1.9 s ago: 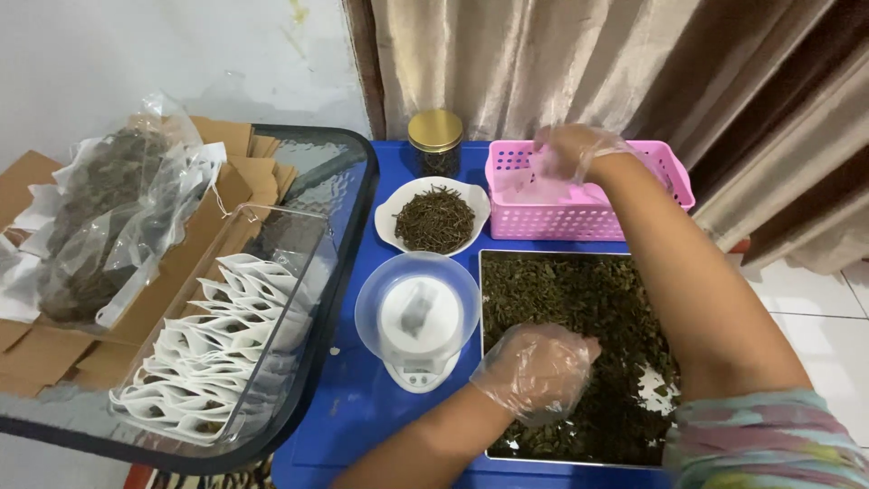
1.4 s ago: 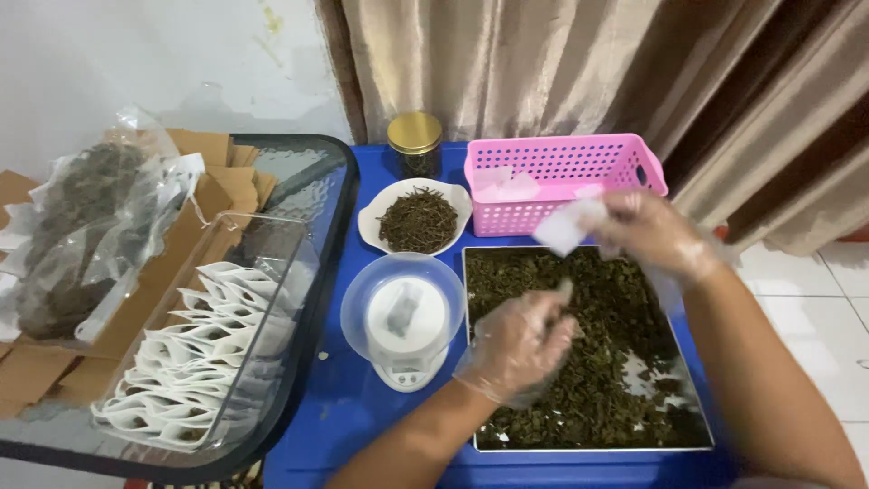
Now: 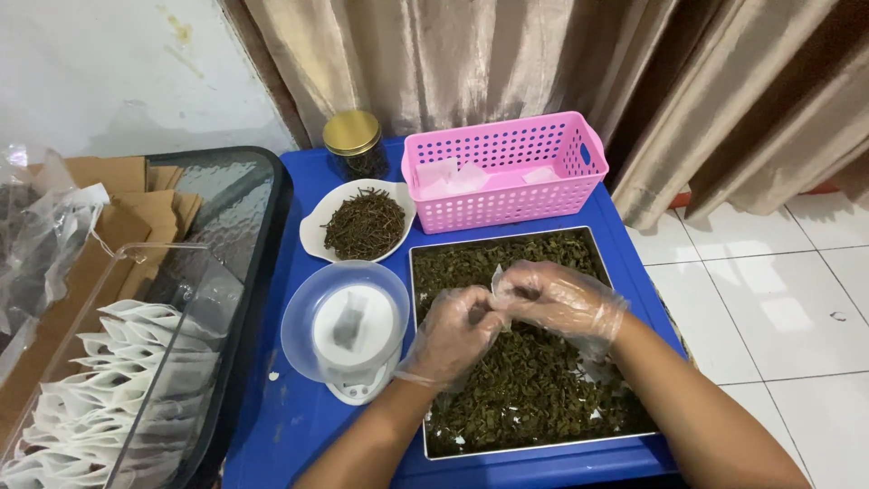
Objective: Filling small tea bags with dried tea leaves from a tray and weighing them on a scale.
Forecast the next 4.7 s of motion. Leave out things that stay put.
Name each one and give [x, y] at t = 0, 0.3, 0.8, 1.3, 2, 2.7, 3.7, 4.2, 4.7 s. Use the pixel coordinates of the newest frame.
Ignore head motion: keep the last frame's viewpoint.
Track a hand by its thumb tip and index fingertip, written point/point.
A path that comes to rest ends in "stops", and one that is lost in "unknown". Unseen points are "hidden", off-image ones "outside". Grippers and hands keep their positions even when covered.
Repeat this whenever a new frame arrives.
small white tea bag: [500, 291] [498, 308] [492, 300] [495, 293] [500, 312] [500, 316] [505, 319] [497, 318] [491, 322]
left hand: [505, 312]/[501, 311] [498, 322]/[498, 318] [497, 307]/[492, 303] [501, 310]/[495, 309] [491, 311]/[499, 322] [491, 312]/[489, 319] [496, 316]/[497, 324] [511, 346]/[506, 307] [517, 332]/[499, 324]
right hand: [499, 307]/[501, 310] [502, 314]/[504, 321] [509, 295]/[533, 314] [499, 301]/[509, 306] [508, 310]/[513, 314] [512, 301]/[522, 316] [502, 316]/[489, 280] [500, 326]/[485, 273] [499, 348]/[485, 323]

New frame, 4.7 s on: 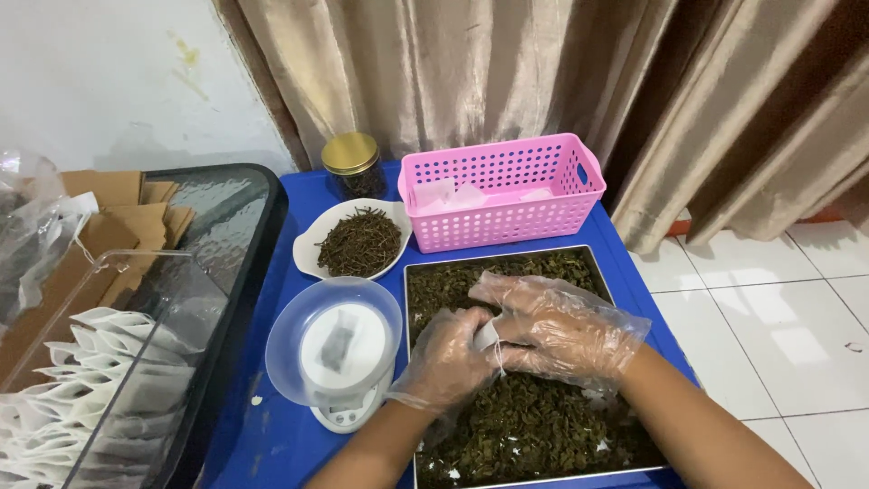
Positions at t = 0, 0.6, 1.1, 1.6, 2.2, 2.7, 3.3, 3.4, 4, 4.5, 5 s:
small white tea bag: [486, 336] [461, 309] [473, 320] [476, 325] [479, 326] [480, 329] [478, 324] [478, 315] [476, 336] [458, 307] [465, 312]
left hand: [514, 345]/[496, 339] [486, 310]/[475, 307] [484, 326]/[478, 317] [502, 333]/[489, 322] [500, 329]/[476, 314] [504, 339]/[480, 314] [504, 336]/[480, 274] [497, 337]/[469, 269] [501, 346]/[499, 323] [478, 312]/[470, 310] [488, 320]/[475, 313]
right hand: [495, 362]/[480, 336] [525, 418]/[495, 354] [504, 308]/[497, 298] [519, 294]/[499, 283] [528, 315]/[493, 290] [497, 317]/[503, 307] [492, 318]/[490, 313] [493, 309]/[496, 308] [503, 329]/[488, 329] [498, 366]/[494, 326] [505, 319]/[499, 310]

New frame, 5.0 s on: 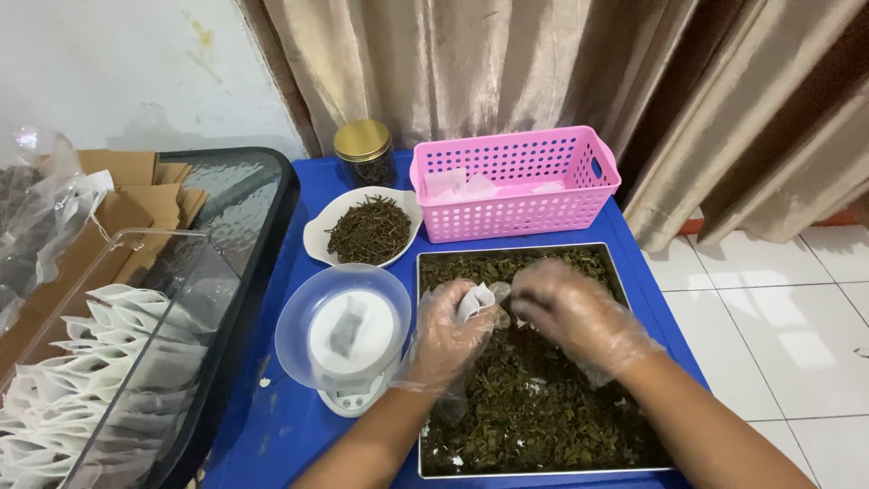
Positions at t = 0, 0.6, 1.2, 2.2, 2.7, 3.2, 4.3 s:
small white tea bag: [475, 303] [491, 317] [489, 318] [492, 318] [487, 318] [485, 320] [455, 298]
left hand: [498, 312]/[485, 304] [513, 327]/[502, 314] [514, 329]/[502, 312] [520, 323]/[518, 309] [507, 329]/[514, 300] [520, 329]/[518, 281] [482, 309]/[486, 297]
right hand: [516, 311]/[510, 302] [532, 289]/[504, 278] [515, 308]/[501, 286] [516, 301]/[518, 288] [512, 310]/[492, 300] [511, 300]/[503, 286] [518, 311]/[497, 284]

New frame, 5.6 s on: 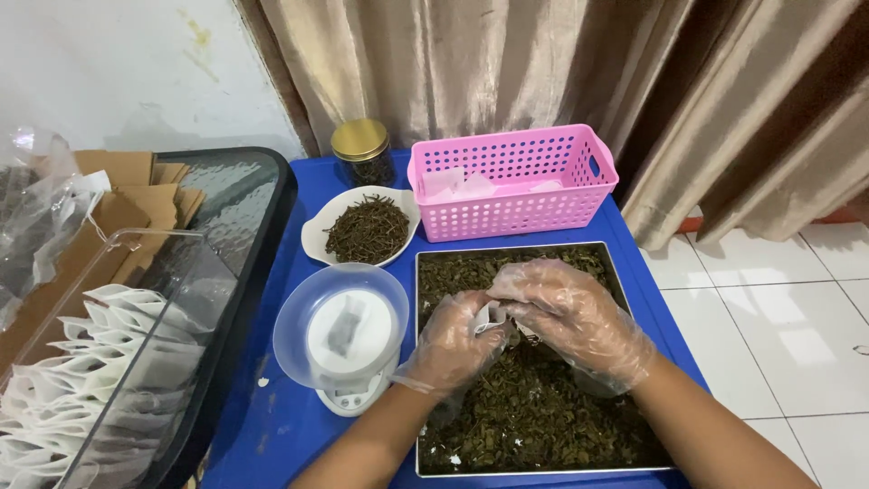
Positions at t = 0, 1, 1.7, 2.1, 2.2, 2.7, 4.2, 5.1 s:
small white tea bag: [487, 319] [490, 321] [503, 295] [497, 296] [500, 299] [490, 297] [489, 313] [370, 311]
left hand: [516, 326]/[510, 303] [509, 331]/[503, 301] [511, 320]/[505, 292] [503, 317]/[501, 294] [514, 323]/[509, 296] [505, 316]/[495, 301] [523, 386]/[512, 391] [483, 318]/[456, 302]
right hand: [509, 306]/[501, 283] [509, 308]/[506, 288] [523, 284]/[517, 276] [513, 303]/[504, 291] [514, 298]/[511, 293] [508, 296]/[512, 295] [507, 306]/[496, 310] [362, 304]/[355, 304]

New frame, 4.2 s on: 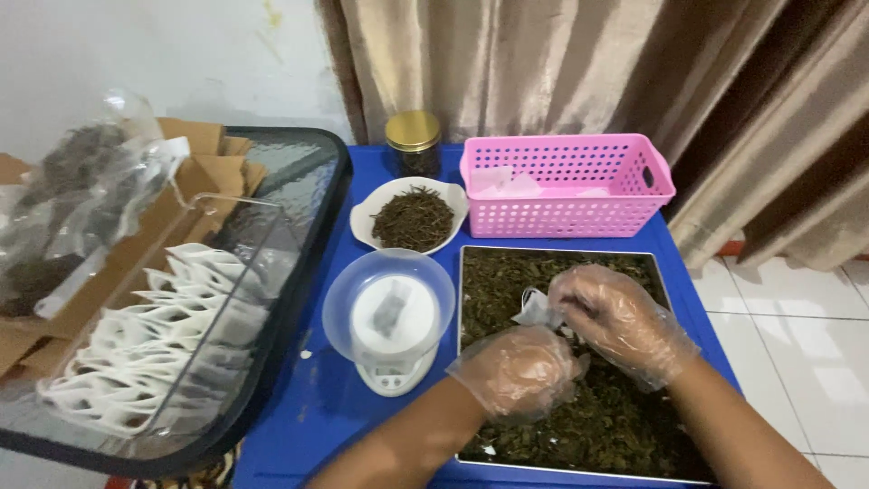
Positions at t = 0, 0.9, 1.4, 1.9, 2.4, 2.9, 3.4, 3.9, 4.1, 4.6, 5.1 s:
small white tea bag: [538, 311] [423, 295] stops
left hand: [564, 386]/[552, 390] [518, 317]/[494, 298] [555, 383]/[544, 365] [549, 389]/[549, 385] [559, 387]/[550, 385] [555, 369]/[551, 382] [529, 344]/[536, 349] [581, 358]/[547, 366] [569, 360]/[548, 365] [546, 376]/[561, 358] [534, 383]/[554, 361]
right hand: [567, 303]/[557, 306] [427, 286]/[420, 286] [459, 278]/[439, 279] [562, 336]/[548, 300] [563, 352]/[549, 321] [567, 359]/[548, 340] [570, 324]/[540, 307] [537, 216]/[572, 241] [502, 161]/[521, 184] [528, 193]/[530, 200] [524, 200]/[526, 206]

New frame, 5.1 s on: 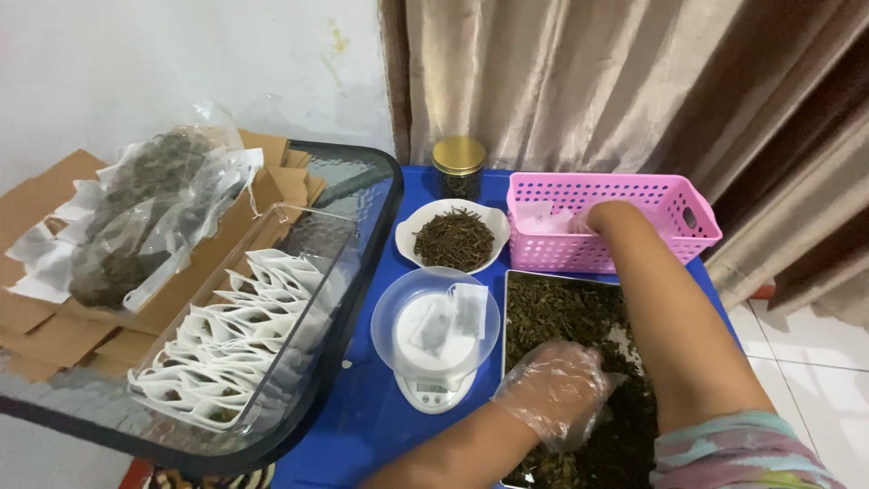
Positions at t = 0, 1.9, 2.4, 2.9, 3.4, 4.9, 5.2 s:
small white tea bag: hidden [612, 284] [621, 323] [620, 322] [620, 331] hidden hidden
left hand: [589, 412]/[607, 392] [619, 343]/[609, 310] [618, 334]/[619, 326] [618, 330]/[619, 334] [614, 328]/[610, 339] [626, 341]/[623, 352] [624, 346]/[624, 351]
right hand: [573, 231]/[574, 238] [643, 288]/[632, 248] [627, 333]/[609, 311] [615, 334]/[618, 313] [618, 330]/[610, 311] [618, 358]/[586, 321] [605, 360]/[582, 317]

